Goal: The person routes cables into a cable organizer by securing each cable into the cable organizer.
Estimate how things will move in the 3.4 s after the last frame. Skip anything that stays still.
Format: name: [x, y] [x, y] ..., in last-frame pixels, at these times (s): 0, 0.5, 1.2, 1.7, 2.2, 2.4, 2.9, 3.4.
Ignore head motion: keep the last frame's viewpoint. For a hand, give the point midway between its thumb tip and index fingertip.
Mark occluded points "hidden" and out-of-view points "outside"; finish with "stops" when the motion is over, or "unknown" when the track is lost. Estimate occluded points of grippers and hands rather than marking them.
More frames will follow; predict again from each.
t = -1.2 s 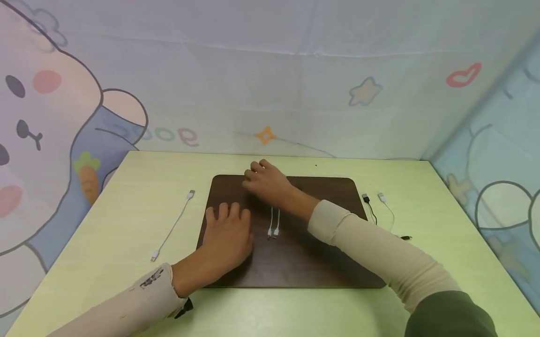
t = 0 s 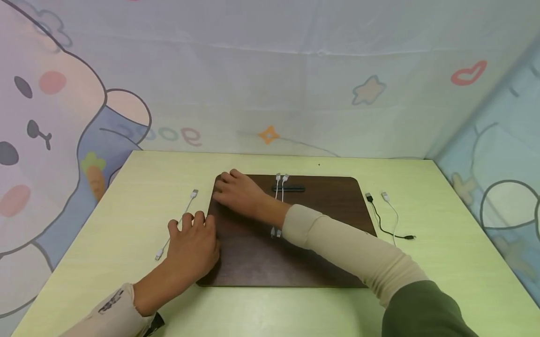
short white USB cable: [181, 220] [181, 220] [181, 220] [168, 224] [173, 229] [176, 227] [185, 226] [205, 222]
left hand: [212, 234] [204, 236] [178, 241] [167, 244] [167, 245] [168, 244] [175, 244] [196, 240]
right hand: [224, 193] [215, 195] [203, 198] [199, 200] [200, 199] [200, 197] [203, 194] [216, 189]

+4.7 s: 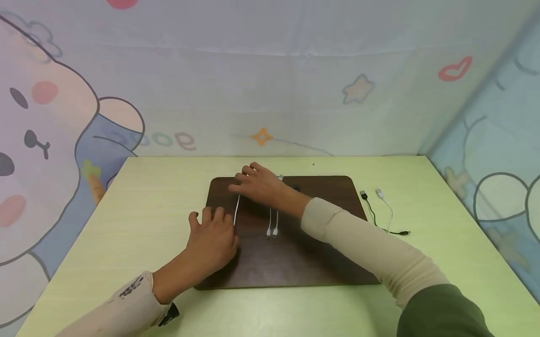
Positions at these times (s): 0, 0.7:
short white USB cable: [235, 213] [258, 203]
left hand: [230, 231] [256, 226]
right hand: [242, 185] [259, 180]

